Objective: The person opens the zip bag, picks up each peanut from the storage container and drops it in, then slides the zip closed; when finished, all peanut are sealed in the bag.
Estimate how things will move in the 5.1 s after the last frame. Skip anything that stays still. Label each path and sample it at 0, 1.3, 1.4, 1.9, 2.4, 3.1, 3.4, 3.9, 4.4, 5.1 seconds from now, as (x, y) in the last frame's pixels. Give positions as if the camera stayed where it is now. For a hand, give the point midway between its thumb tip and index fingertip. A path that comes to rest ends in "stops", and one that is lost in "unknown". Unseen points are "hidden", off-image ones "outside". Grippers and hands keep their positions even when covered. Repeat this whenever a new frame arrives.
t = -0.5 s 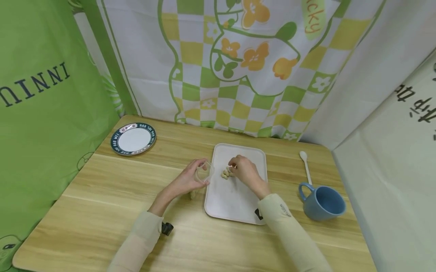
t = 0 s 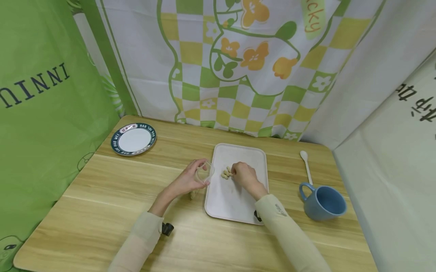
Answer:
peanut in shell: (231, 173) (229, 164) (226, 162) (217, 162) (207, 168) hidden hidden hidden hidden hidden
peanut in shell: (228, 169) (228, 169) (228, 169) (228, 169) (228, 169) (228, 169) (229, 169) (231, 168) (230, 162) (215, 157)
right hand: (235, 174) (233, 165) (231, 163) (219, 163) (212, 168) (231, 166) (231, 168) (234, 168) (230, 163) (219, 159)

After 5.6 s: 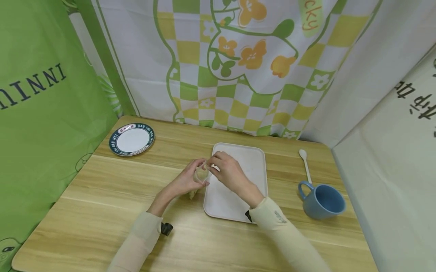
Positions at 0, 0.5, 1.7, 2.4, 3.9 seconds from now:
peanut in shell: (225, 173) (225, 173) (225, 172) (230, 170) (207, 167)
right hand: (211, 167) (224, 160) (227, 171) (233, 170) (212, 167)

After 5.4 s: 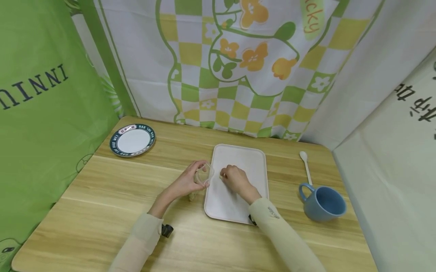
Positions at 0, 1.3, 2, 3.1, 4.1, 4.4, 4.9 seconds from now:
peanut in shell: (223, 177) (220, 159) (207, 170) hidden hidden hidden hidden
left hand: (211, 173) (211, 173) (212, 173) (211, 172) (196, 163) (197, 166) (198, 172)
right hand: (224, 176) (223, 159) (211, 170) (217, 170) (218, 172) (212, 169) (203, 173)

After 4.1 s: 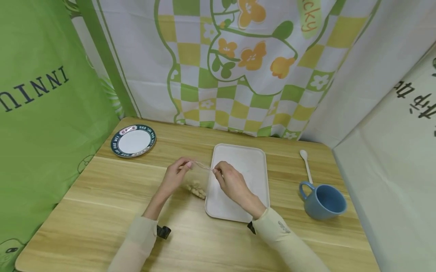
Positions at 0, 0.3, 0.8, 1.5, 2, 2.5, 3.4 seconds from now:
left hand: (196, 162) (197, 166) (198, 171) stops
right hand: (217, 172) (212, 168) (203, 173) (201, 175) (202, 175) (203, 176) (206, 173)

